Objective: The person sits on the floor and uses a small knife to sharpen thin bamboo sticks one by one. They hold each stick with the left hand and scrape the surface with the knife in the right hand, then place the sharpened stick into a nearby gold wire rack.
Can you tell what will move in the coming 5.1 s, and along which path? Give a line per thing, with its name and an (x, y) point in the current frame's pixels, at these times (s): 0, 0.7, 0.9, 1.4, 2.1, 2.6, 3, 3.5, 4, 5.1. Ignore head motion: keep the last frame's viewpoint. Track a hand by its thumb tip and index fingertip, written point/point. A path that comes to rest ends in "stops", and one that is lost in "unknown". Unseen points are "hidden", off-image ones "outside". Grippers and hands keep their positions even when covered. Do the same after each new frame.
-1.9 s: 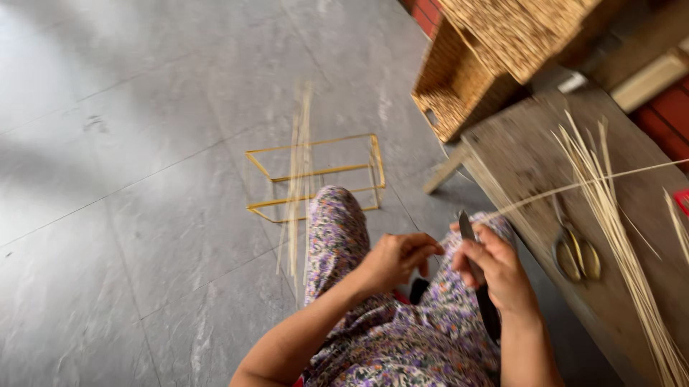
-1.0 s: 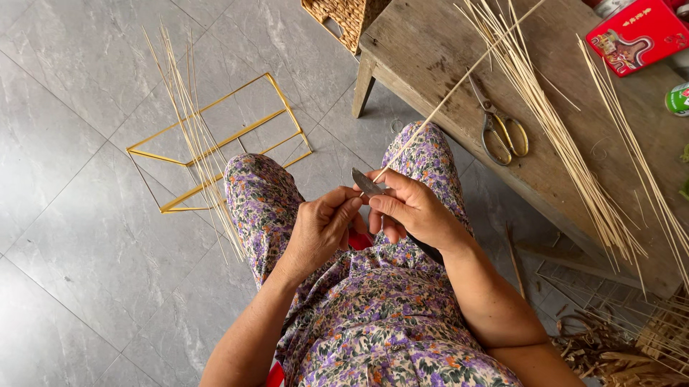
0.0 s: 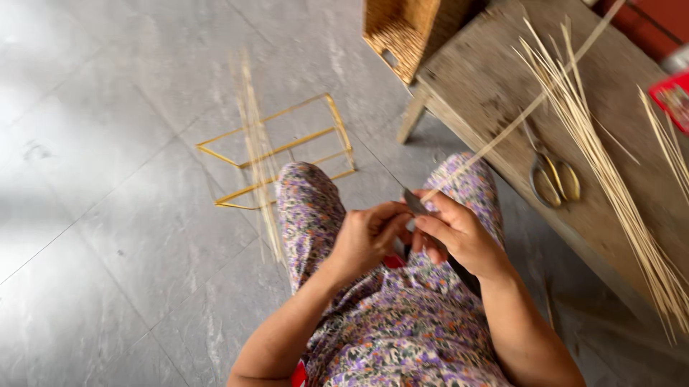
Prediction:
small knife with black handle: (441, 242) (452, 227) (489, 218) (475, 229) (522, 220) (546, 208) (474, 236) (538, 210) (536, 209) (368, 184)
thin bamboo stick: (511, 127) (544, 75) (538, 104) (553, 96) (627, 104) (602, 97) (523, 88) (559, 111) (533, 127) (456, 6)
left hand: (411, 214)/(418, 209) (393, 207)/(404, 197) (397, 207)/(409, 202) (406, 214)/(418, 200) (401, 212)/(416, 199) (402, 213)/(415, 203) (413, 216)/(431, 225) (396, 222)/(406, 235) (367, 211)/(378, 211) outside
right hand: (428, 215)/(415, 196) (431, 191)/(412, 181) (465, 179)/(445, 165) (451, 197)/(428, 180) (503, 182)/(481, 147) (532, 155)/(507, 133) (449, 214)/(421, 184) (518, 168)/(492, 153) (514, 167)/(493, 137) (351, 138)/(346, 114)

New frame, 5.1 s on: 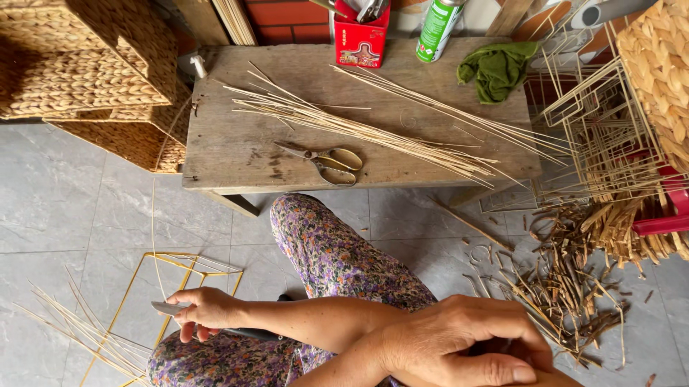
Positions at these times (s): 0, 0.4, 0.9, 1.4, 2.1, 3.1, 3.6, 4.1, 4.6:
small knife with black handle: (213, 322) (213, 327) (223, 314) (248, 324) (251, 341) (261, 296) (254, 318) (292, 241) (260, 309)
thin bamboo stick: (154, 188) (146, 200) (156, 222) (183, 252) (193, 232) (213, 254) (209, 267) (188, 320) (195, 326)
left hand: (532, 377)/(520, 365) outside/(515, 373) outside/(446, 375) (203, 346)/(195, 320) (188, 376)/(195, 354) outside/(183, 378) (183, 379)/(191, 358) outside outside/(180, 375)
right hand: (166, 317)/(153, 301) (163, 324)/(149, 310) (178, 307)/(164, 290) (216, 326)/(190, 319) (215, 342)/(184, 329) (227, 283)/(201, 271) (221, 308)/(195, 296) (262, 208)/(247, 183) (221, 301)/(197, 285)

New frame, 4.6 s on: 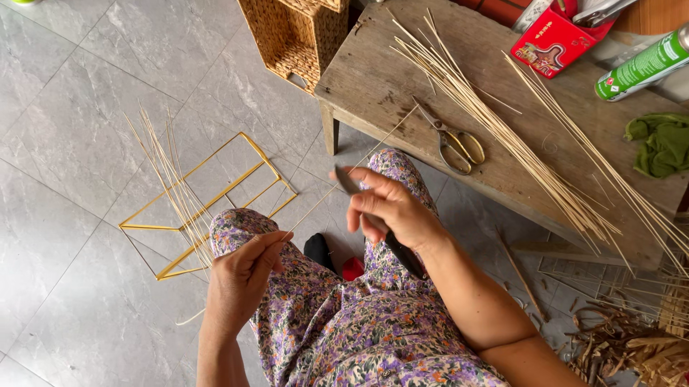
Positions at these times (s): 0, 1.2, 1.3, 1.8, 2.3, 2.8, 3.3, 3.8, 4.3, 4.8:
small knife with black handle: (379, 223) (405, 202) (417, 191) (365, 233) (391, 214) (395, 203) (399, 198) (364, 226) (384, 221) (398, 197)
thin bamboo stick: (318, 204) (303, 221) (305, 214) (333, 201) (348, 183) (338, 174) (342, 184) (345, 182) (328, 174) (338, 188)
left hand: (273, 247)/(281, 235) (279, 244)/(289, 235) (275, 243)/(284, 235) (304, 231)/(308, 222) (293, 234)/(297, 227) (289, 229)/(296, 222) (291, 234)/(297, 228) (299, 233)/(305, 221) (292, 230)/(297, 220) (294, 237)/(303, 231)
right hand: (356, 196)/(336, 172) (387, 170)/(372, 157) (407, 153)/(394, 133) (339, 217)/(320, 197) (370, 193)/(353, 169) (386, 174)/(371, 143) (385, 166)/(374, 146) (338, 211)/(321, 197) (360, 197)/(344, 164) (380, 168)/(368, 146)

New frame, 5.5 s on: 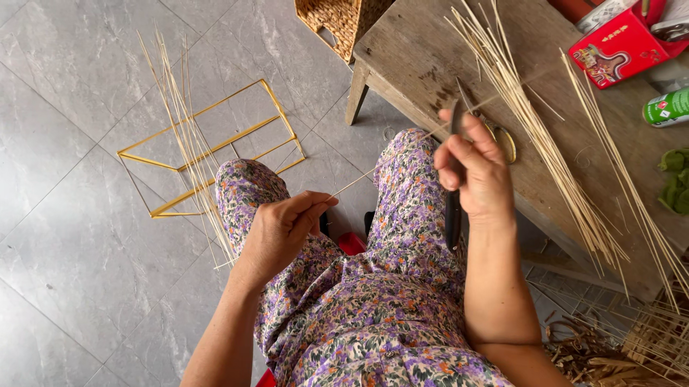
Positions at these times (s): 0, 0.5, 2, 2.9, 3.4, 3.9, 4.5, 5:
small knife with black handle: (454, 176) (389, 212) (381, 212) (398, 206) (390, 214) (404, 200) (401, 202) (378, 215)
thin bamboo stick: (382, 164) (371, 160) (374, 160) (378, 159) (372, 161) (371, 164) (421, 118) (374, 110)
left hand: (327, 205)/(336, 200) (329, 203)/(339, 195) (328, 199)/(338, 189) (321, 209)/(328, 207) (330, 206)/(338, 202) (323, 212)/(326, 203) (321, 223)/(330, 230) (337, 205)/(343, 203)
right hand: (451, 136)/(440, 114) (365, 193)/(350, 172) (360, 193)/(345, 169) (376, 184)/(361, 161) (370, 195)/(354, 172) (384, 174)/(372, 153) (376, 174)/(362, 163) (350, 192)/(336, 180)

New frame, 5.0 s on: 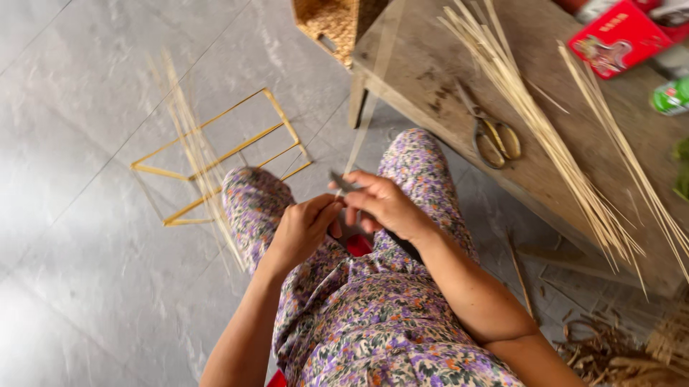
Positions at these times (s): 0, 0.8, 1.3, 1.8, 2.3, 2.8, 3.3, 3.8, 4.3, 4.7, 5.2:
small knife with black handle: (377, 216) (391, 196) (392, 202) (425, 192) (585, 167) (597, 150) (586, 135) (603, 139) (602, 165) (549, 154) (433, 177)
thin bamboo stick: (368, 113) (185, 166) hidden hidden hidden hidden hidden hidden hidden hidden hidden
thin bamboo stick: hidden hidden hidden hidden hidden hidden (559, 110) (572, 103) (569, 104) (526, 130) (411, 141)
thin bamboo stick: hidden hidden hidden hidden hidden hidden hidden (500, 95) (454, 88) stops
bundle of thin bamboo sticks: (541, 134) (541, 134) (541, 134) (541, 134) (532, 123) (545, 111) (541, 110) (545, 124) stops
left hand: (335, 208)/(342, 206) (191, 198)/(203, 193) (205, 205)/(214, 202) (213, 214)/(213, 213) (237, 174)/(238, 169) (313, 177)/(318, 172) (309, 180)/(314, 176) (308, 181)/(312, 177) (306, 184)/(310, 179) (317, 185)/(321, 177) (392, 184)/(399, 179)
right hand: (349, 194)/(335, 183) (368, 165)/(358, 158) (367, 171)/(358, 164) (410, 161)/(397, 156) (561, 149)/(586, 140) (578, 124)/(580, 129) (562, 111)/(561, 114) (585, 99)/(587, 102) (576, 111)/(572, 117) (528, 120)/(523, 121) (411, 145)/(407, 146)

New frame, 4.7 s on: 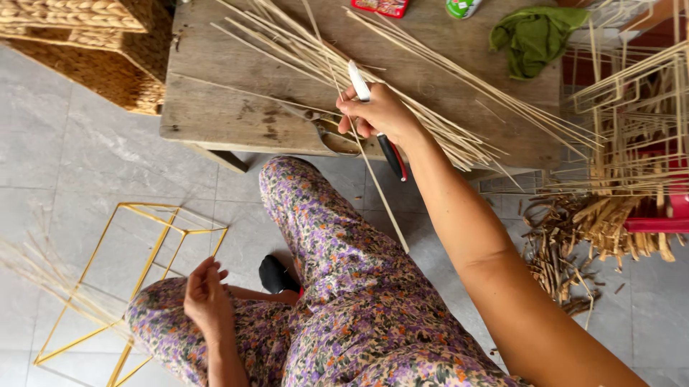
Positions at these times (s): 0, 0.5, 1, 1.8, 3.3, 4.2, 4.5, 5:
small knife with black handle: (378, 121) (292, 208) (291, 235) (279, 272) (304, 235) (292, 245) (320, 207) (336, 181)
thin bamboo stick: (347, 113) (253, 190) (178, 221) (240, 211) (171, 292) (212, 300) (206, 298) (169, 331)
left hand: (214, 268)/(214, 258) (263, 236)/(271, 224) (202, 291)/(213, 279) (235, 297)/(240, 283) (162, 330)/(173, 322) (207, 313)/(213, 305) (196, 322)/(202, 314) (176, 317)/(186, 311)
right hand: (341, 105)/(340, 106) (251, 196)/(253, 196) (267, 217)/(257, 223) (251, 269)/(235, 265) (282, 220)/(257, 189) (262, 232)/(247, 224) (294, 180)/(280, 170) (317, 145)/(307, 119)

